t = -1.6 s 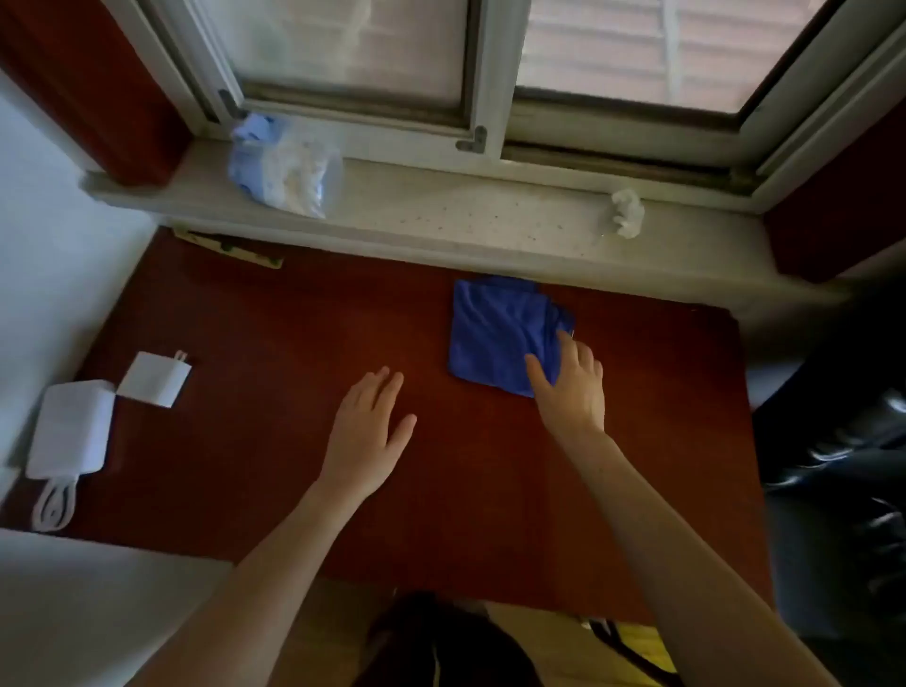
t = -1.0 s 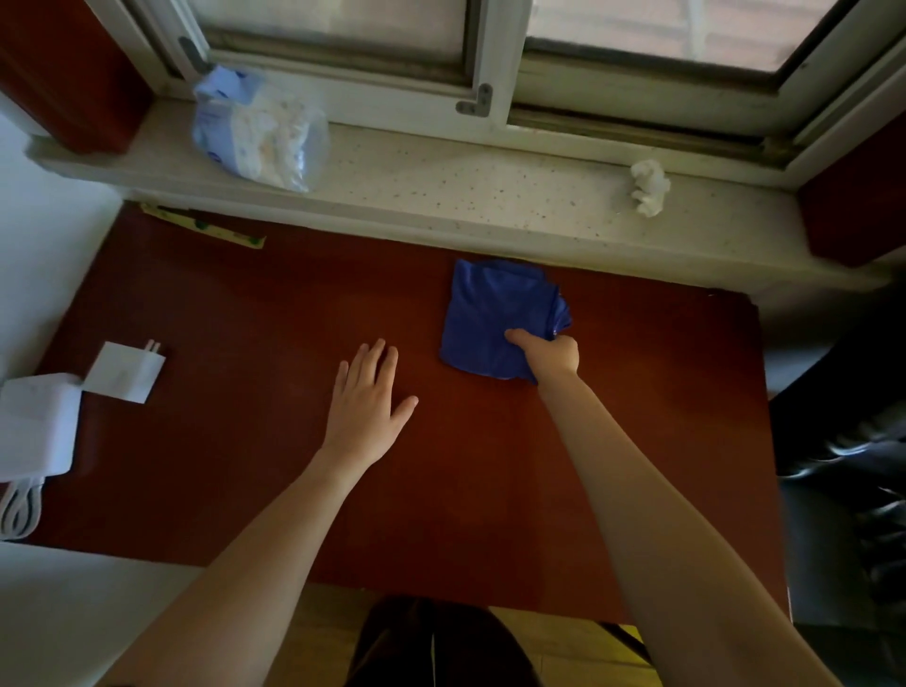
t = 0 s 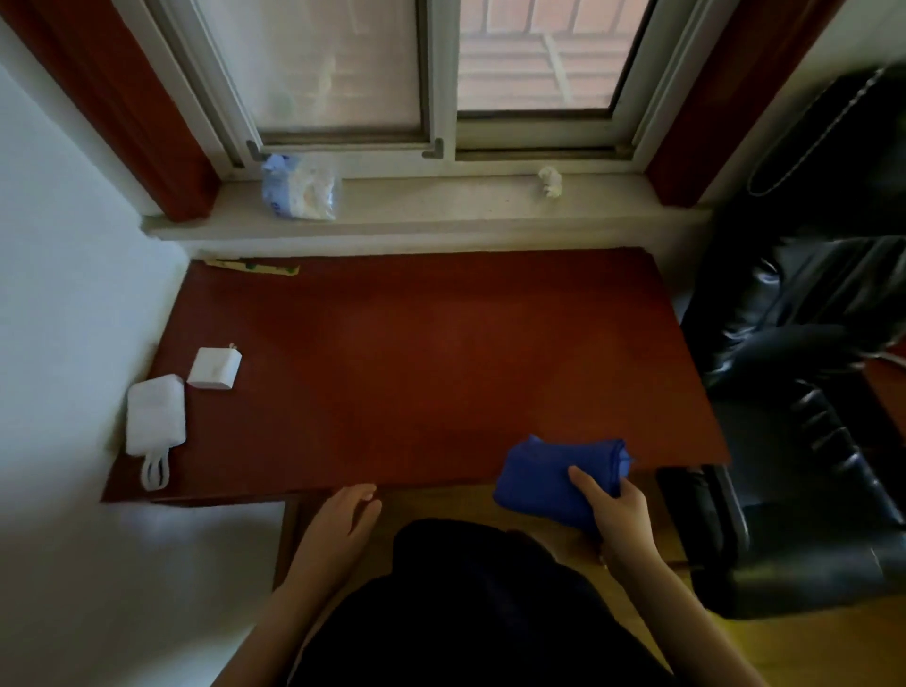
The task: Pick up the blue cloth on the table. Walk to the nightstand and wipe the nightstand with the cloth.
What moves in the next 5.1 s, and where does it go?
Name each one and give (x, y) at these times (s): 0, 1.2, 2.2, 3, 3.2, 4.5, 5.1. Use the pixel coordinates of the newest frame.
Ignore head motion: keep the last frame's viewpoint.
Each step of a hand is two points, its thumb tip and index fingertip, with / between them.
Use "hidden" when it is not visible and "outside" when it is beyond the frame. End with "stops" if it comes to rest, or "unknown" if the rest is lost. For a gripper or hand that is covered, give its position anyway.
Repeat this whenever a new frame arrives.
blue cloth: (558, 480) outside outside outside outside outside outside
left hand: (377, 500)/(380, 485) outside outside outside outside (891, 396)/(856, 392) (880, 398)/(853, 390)
right hand: (570, 468)/(577, 469) outside outside outside outside outside (899, 392)/(879, 374)

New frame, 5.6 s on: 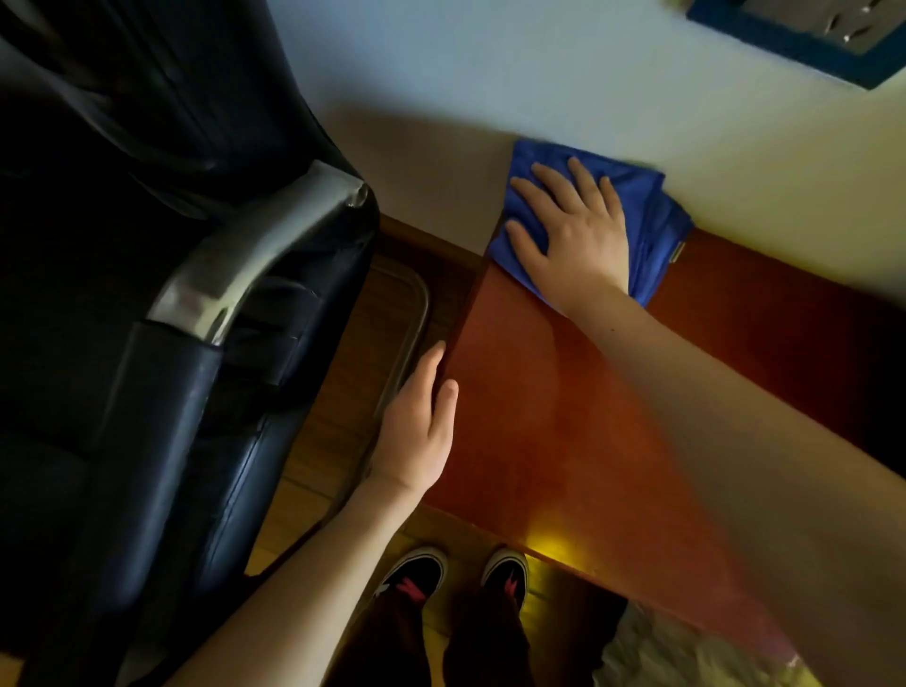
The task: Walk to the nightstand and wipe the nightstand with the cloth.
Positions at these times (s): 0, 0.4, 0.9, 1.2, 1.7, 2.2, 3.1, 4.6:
blue cloth: (590, 222) (554, 458) (598, 343) (642, 256) (610, 488) (663, 363) (669, 503) (778, 454)
left hand: (450, 378)/(441, 340) (441, 380)/(443, 347) (442, 378)/(441, 344) (462, 382)/(444, 341) (468, 386)/(452, 345) (462, 384)/(448, 342) (467, 385)/(452, 345) (471, 387)/(470, 354)
right hand: (516, 222)/(523, 183) (470, 461)/(487, 404) (520, 341)/(537, 292) (572, 233)/(588, 191) (526, 484)/(547, 427) (584, 354)/(600, 307) (587, 490)/(606, 438) (703, 431)/(724, 383)

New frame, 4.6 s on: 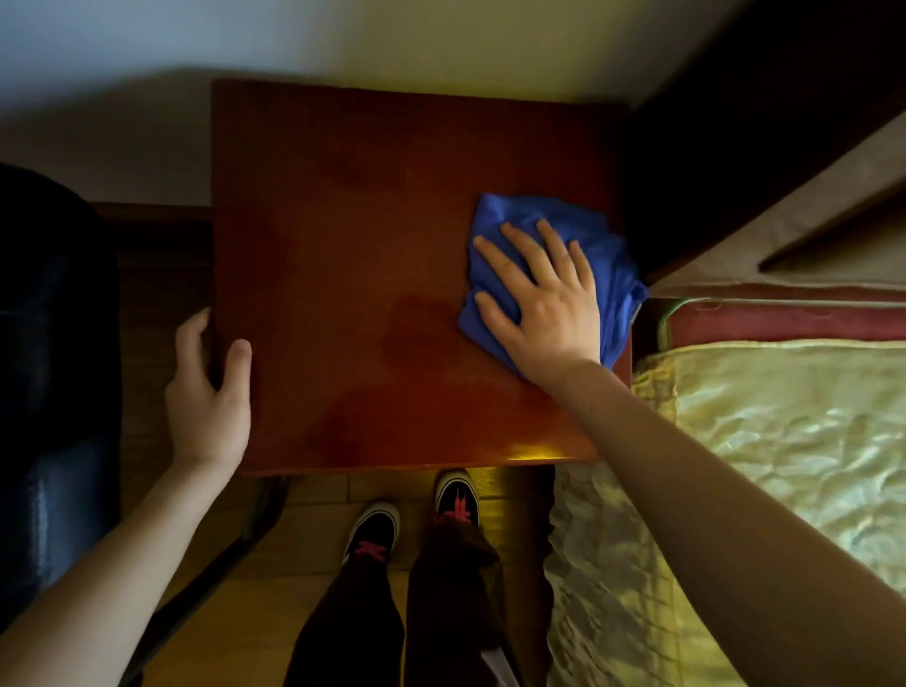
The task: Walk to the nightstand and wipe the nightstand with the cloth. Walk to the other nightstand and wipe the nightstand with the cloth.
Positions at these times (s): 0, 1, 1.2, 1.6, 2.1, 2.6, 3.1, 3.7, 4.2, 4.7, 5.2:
blue cloth: (552, 283) (581, 355) (561, 391) (485, 376) (480, 381) (462, 380) hidden hidden hidden hidden hidden
left hand: (242, 341)/(224, 308) (241, 344)/(222, 313) (243, 346)/(222, 311) (241, 346)/(219, 312) (255, 387)/(205, 346) (250, 396)/(207, 360) unknown
right hand: (485, 290)/(490, 238) (519, 363)/(527, 309) (493, 396)/(509, 344) (401, 389)/(414, 330) (492, 416)/(591, 404) (471, 396)/(485, 404) unknown

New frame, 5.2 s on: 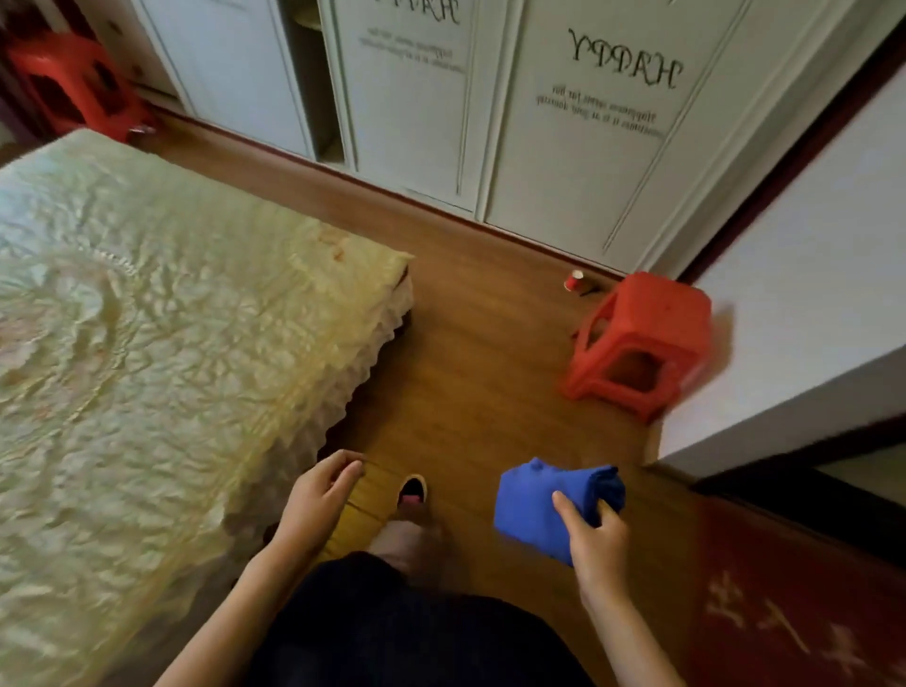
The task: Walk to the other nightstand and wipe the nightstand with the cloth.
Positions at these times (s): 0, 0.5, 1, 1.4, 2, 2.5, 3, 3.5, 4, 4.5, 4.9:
blue cloth: (553, 506) (493, 274) (538, 182) (465, 81) (362, 27) (283, 6) outside outside outside outside outside
left hand: (359, 465)/(371, 464) (369, 269)/(379, 275) (413, 153)/(422, 157) (369, 113)/(375, 116) (287, 43)/(292, 45) (217, 26)/(222, 24) (123, 33)/(131, 34) outside outside outside outside
right hand: (555, 494)/(565, 489) (497, 272)/(500, 273) (539, 174)/(544, 179) (466, 79)/(469, 74) (360, 19)/(363, 24) outside/(283, 5) outside outside outside outside outside

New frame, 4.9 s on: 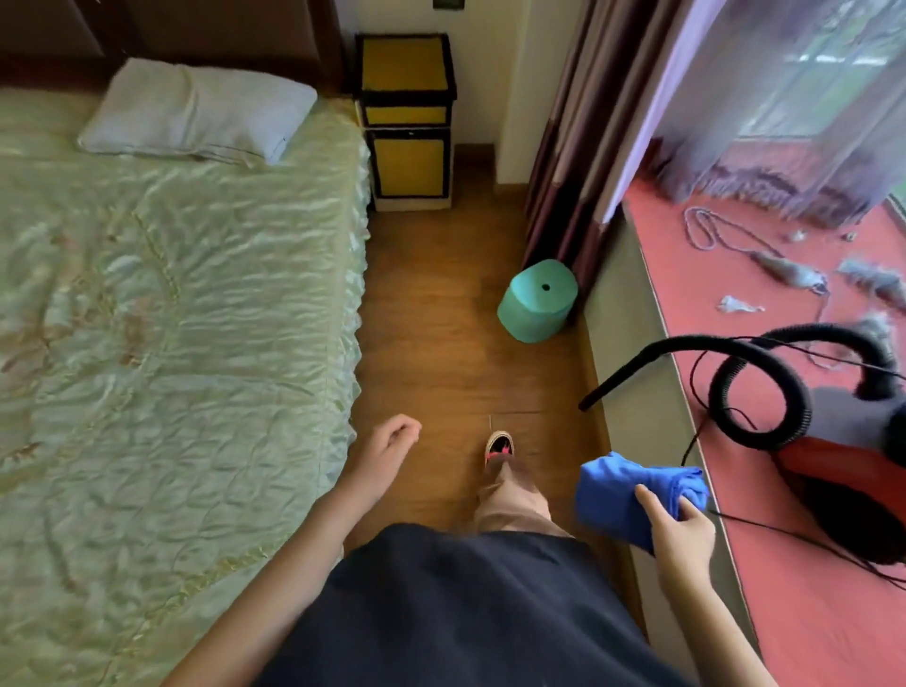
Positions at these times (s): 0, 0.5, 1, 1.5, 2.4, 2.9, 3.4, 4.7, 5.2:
blue cloth: (636, 499) (533, 234) (490, 128) (476, 55) (383, 62) (389, 73) (371, 41) (376, 40) (400, 83)
left hand: (415, 434)/(425, 441) (360, 302)/(372, 304) (349, 139)/(357, 145) (360, 61)/(363, 72) (352, 74)/(350, 80) (352, 78)/(356, 80) stops
right hand: (639, 493)/(659, 523) (535, 231)/(546, 241) (493, 125)/(497, 129) (477, 50)/(484, 55) (391, 63)/(394, 66) (369, 83)/(372, 75) (353, 43)/(355, 37) (357, 37)/(360, 33) (382, 90)/(384, 81)

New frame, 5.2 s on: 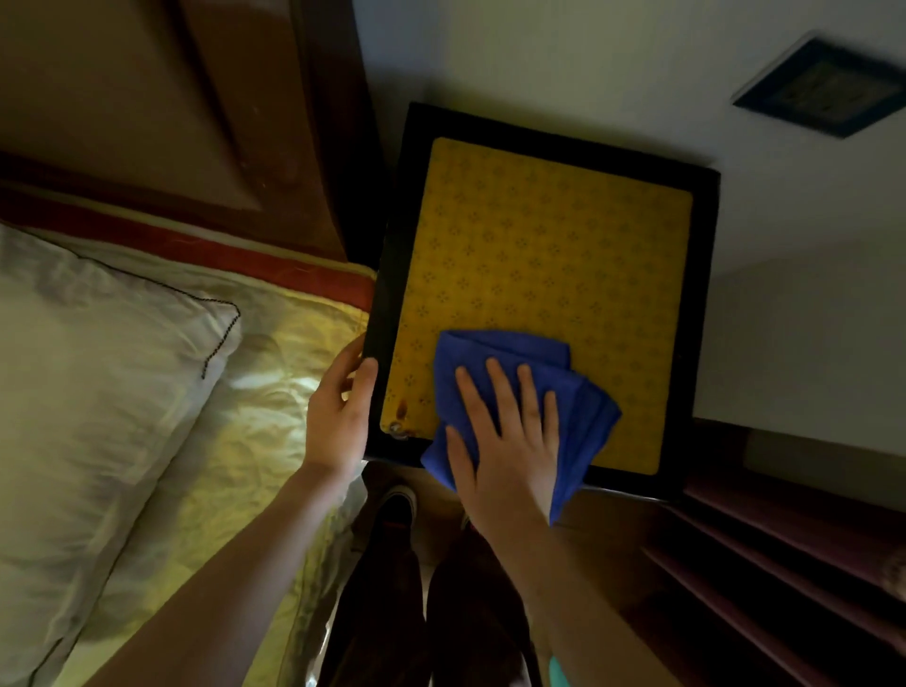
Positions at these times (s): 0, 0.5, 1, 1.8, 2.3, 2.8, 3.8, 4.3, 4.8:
blue cloth: (520, 418) (554, 219) (579, 294) (650, 206) (664, 306) (540, 420) (517, 411) (590, 479) hidden
left hand: (370, 358)/(378, 336) (378, 362)/(380, 339) (375, 362)/(382, 343) (372, 365)/(380, 346) (374, 362)/(382, 345) (376, 361)/(382, 341) (373, 374)/(377, 348) (337, 425)/(361, 406) unknown
right hand: (455, 425)/(469, 372) (496, 211)/(514, 170) (517, 286)/(531, 243) (599, 193)/(614, 155) (622, 295)/(633, 255) (471, 414)/(494, 362) (516, 445)/(561, 470) (599, 464)/(610, 467) unknown

